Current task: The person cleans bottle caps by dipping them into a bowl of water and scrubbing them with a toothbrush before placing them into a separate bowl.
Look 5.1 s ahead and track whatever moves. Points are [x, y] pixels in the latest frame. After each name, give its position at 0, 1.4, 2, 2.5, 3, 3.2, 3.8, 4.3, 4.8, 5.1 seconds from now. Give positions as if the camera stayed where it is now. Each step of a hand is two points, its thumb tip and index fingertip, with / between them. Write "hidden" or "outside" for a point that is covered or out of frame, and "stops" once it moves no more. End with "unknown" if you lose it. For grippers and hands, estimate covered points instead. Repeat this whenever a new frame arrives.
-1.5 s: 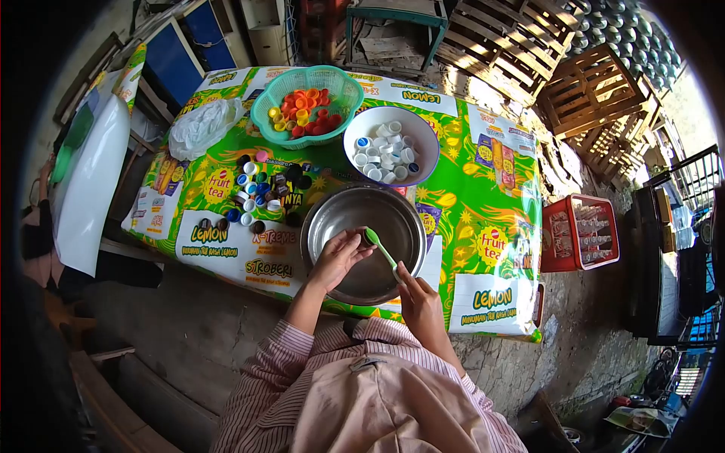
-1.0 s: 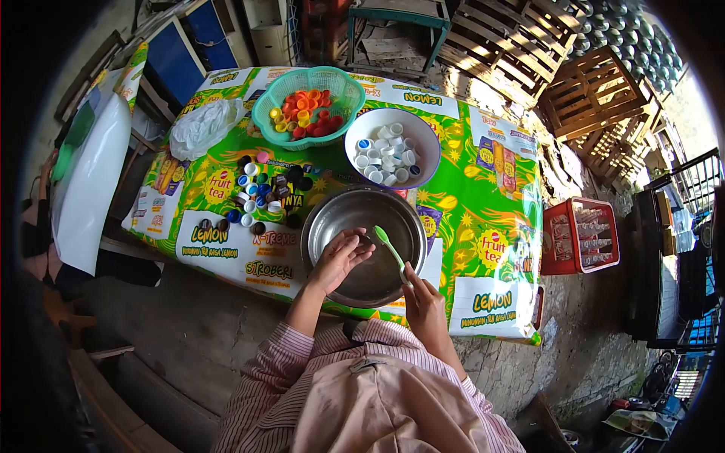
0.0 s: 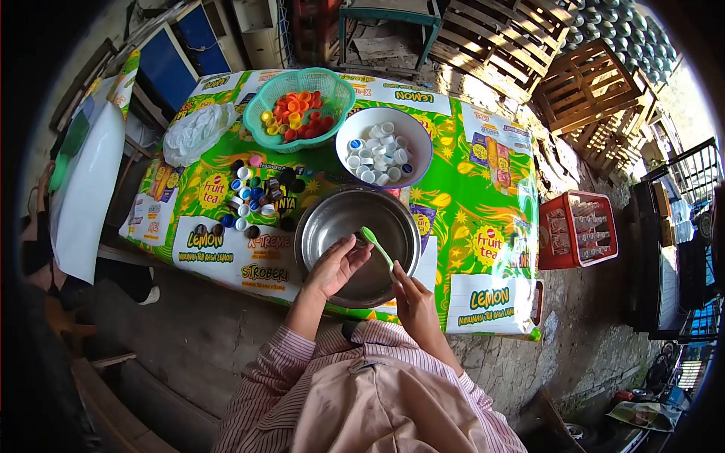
left hand: [348, 237]/[359, 237] [366, 245]/[364, 242] [361, 241]/[358, 235] [358, 241]/[354, 236] [360, 247]/[356, 241] stops

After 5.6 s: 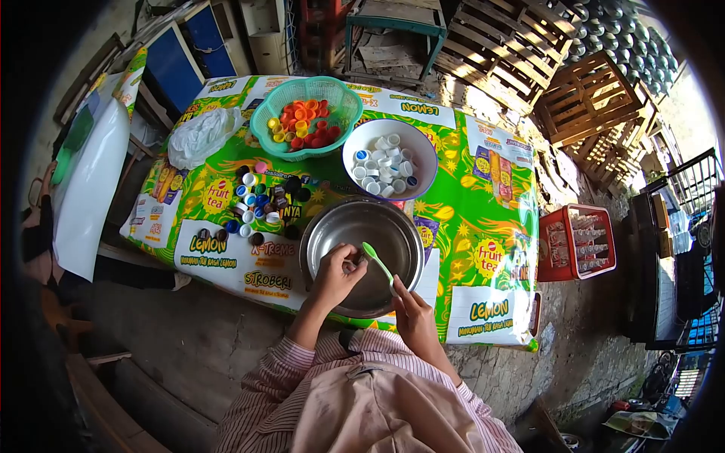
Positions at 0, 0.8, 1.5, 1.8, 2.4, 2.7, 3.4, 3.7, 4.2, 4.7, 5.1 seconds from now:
green toothbrush: [385, 270] [392, 262] [396, 277] [396, 276] [361, 276] [361, 277] [363, 271] [378, 270] [401, 272] [418, 271] [418, 272]
dark brown bottle cap: [358, 257] [356, 253] [355, 266] [361, 265] [289, 139] hidden hidden hidden hidden hidden hidden
dark brown bottle cap: [256, 239] [256, 239] [256, 239] [256, 239] [256, 239] [256, 239] [257, 239] [257, 238] [261, 233] [363, 265] [360, 265]
left hand: [364, 264]/[360, 257] [340, 249]/[356, 249] [359, 272]/[357, 266] [356, 276]/[356, 268] [284, 139]/[284, 136] [267, 131]/[264, 120] [285, 246]/[290, 226] [269, 248]/[256, 221] [264, 242]/[258, 237] [361, 273]/[368, 257] [359, 274]/[364, 258]
right hand: [395, 303]/[394, 279] [401, 298]/[402, 271] [409, 304]/[412, 281] [401, 309]/[404, 285] [362, 311]/[371, 289] [360, 309]/[369, 287] [364, 305]/[371, 281] [382, 304]/[388, 281] [407, 303]/[412, 281] [427, 303]/[431, 280] [428, 304]/[430, 281]

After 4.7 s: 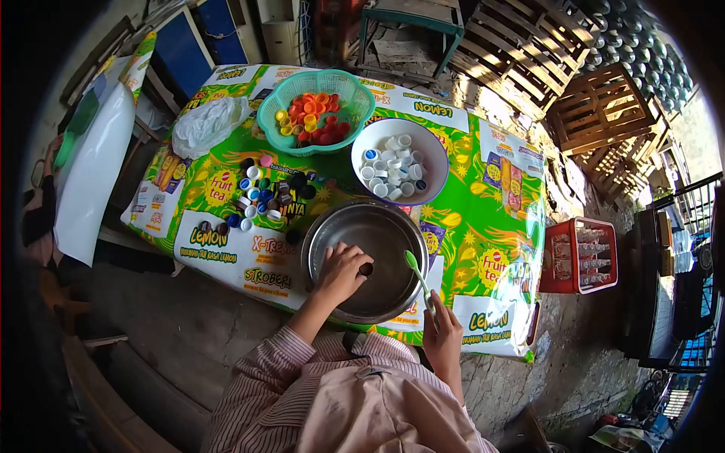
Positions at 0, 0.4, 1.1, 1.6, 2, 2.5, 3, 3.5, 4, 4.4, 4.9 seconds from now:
green toothbrush: [421, 281] [421, 282] [392, 285] [387, 282] [388, 280] [386, 282] [396, 284] [397, 281] [387, 288] [388, 284] [391, 282]
left hand: [364, 277]/[371, 261] [361, 277]/[367, 262] [368, 280]/[364, 235] [365, 279]/[343, 228] [366, 276]/[341, 224] [368, 275]/[343, 221] [378, 278]/[355, 224] [364, 265]/[372, 247] [354, 255]/[373, 258] [354, 251]/[370, 261] [360, 245]/[361, 268]
right hand: [428, 313]/[434, 291] [429, 315]/[433, 292] [404, 317]/[407, 293] [399, 313]/[400, 290] [402, 314]/[403, 289] [403, 313]/[404, 288] [410, 316]/[411, 292] [412, 312]/[414, 288] [407, 316]/[405, 293] [410, 313]/[409, 289] [410, 311]/[408, 287]

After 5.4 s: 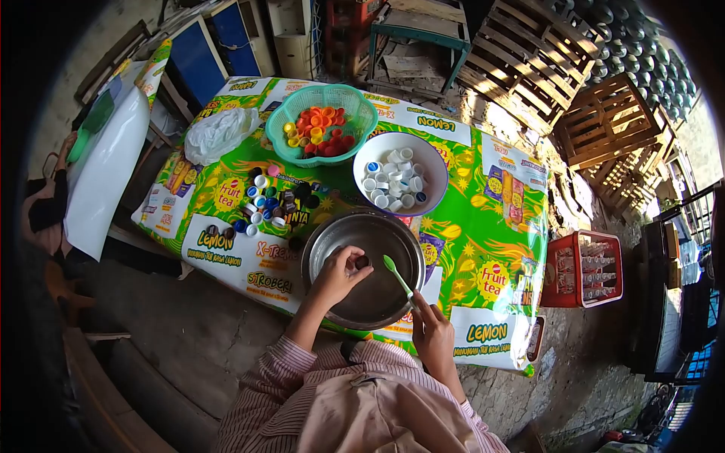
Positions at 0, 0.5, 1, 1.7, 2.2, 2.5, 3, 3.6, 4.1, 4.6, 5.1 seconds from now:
green toothbrush: [403, 283] [385, 283] [402, 278] [402, 285] [390, 292] [380, 295] [383, 298] [407, 293] [395, 298] [386, 291] [360, 285]
dark brown bottle cap: [361, 262] [366, 266] [372, 272] [377, 268] [366, 275] [359, 273] [360, 282] [359, 280] [359, 279] [347, 285] [299, 145]
left hand: [368, 272]/[361, 252] [370, 276]/[346, 221] [370, 282]/[363, 244] [367, 269]/[378, 256] [357, 265]/[369, 273] [350, 257]/[363, 283] [361, 262]/[358, 290] [365, 268]/[355, 273] [358, 292]/[367, 271] [345, 293]/[349, 281] [299, 154]/[294, 147]
right hand: [414, 315]/[414, 292] [403, 311]/[405, 285] [409, 314]/[413, 291] [418, 318]/[418, 295] [408, 321]/[406, 297] [403, 324]/[399, 299] [407, 325]/[403, 302] [416, 326]/[420, 302] [397, 332]/[402, 307] [381, 326]/[394, 303] [359, 318]/[368, 296]

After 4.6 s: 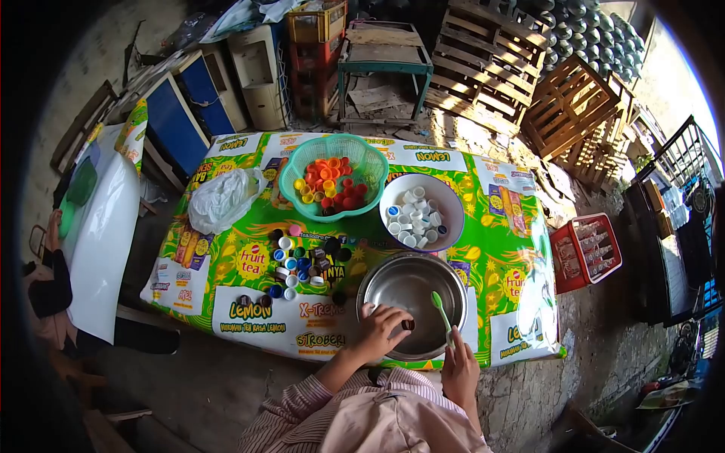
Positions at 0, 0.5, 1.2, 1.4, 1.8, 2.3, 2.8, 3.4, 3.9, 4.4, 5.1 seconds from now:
green toothbrush: [445, 319] [420, 321] [408, 309] [404, 310] [416, 313] [447, 306] [469, 309] [469, 315] [446, 322] [444, 323] [441, 325]
dark brown bottle cap: [408, 324] [327, 203] hidden hidden hidden hidden hidden hidden hidden hidden hidden
dark brown bottle cap: [244, 300] [244, 300] [244, 300] [243, 301] [237, 302] [344, 304] [411, 319] [420, 313] [425, 311] [419, 309] [419, 307]
left hand: [407, 332]/[409, 320] [329, 212]/[322, 206] [244, 315]/[233, 300] [251, 309]/[239, 291] [244, 305]/[231, 296] [347, 314]/[338, 287] [409, 329]/[416, 285] [419, 322]/[412, 277] [424, 321]/[405, 278] [420, 317]/[417, 290] [410, 298]/[415, 314]
right hand: [448, 350]/[456, 327] [426, 349]/[431, 329] [417, 336]/[419, 316] [414, 338]/[415, 317] [425, 341]/[427, 321] [454, 334]/[459, 314] [478, 335]/[480, 317] [480, 337]/[483, 319] [463, 344]/[460, 325] stops

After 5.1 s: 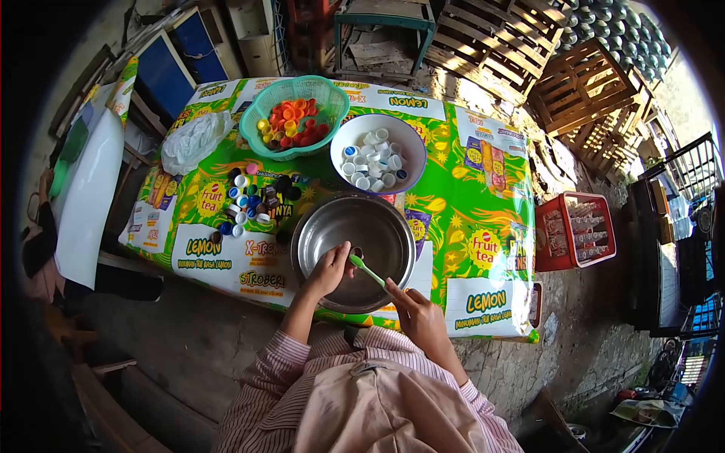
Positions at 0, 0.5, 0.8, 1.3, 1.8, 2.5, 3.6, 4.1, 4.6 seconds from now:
green toothbrush: [375, 276] [384, 271] [389, 274] [405, 271] [392, 261] [378, 254] [382, 261] [373, 259] [382, 258]
dark brown bottle cap: [357, 254] [356, 258] [364, 259] [373, 263] [366, 257] [354, 251] [362, 257] [356, 252] [359, 247]
left hand: [347, 242]/[354, 261] [351, 240]/[356, 270] [358, 241]/[363, 271] [364, 242]/[373, 274] [381, 262]/[373, 252] [358, 262]/[336, 217] [358, 255]/[356, 242] stops
right hand: [398, 302]/[391, 278] [410, 294]/[400, 273] [416, 295]/[405, 275] [430, 294]/[421, 272] [413, 292]/[409, 268] [393, 288]/[391, 262] [399, 293]/[395, 268] [389, 290]/[386, 264] [398, 290]/[397, 264]

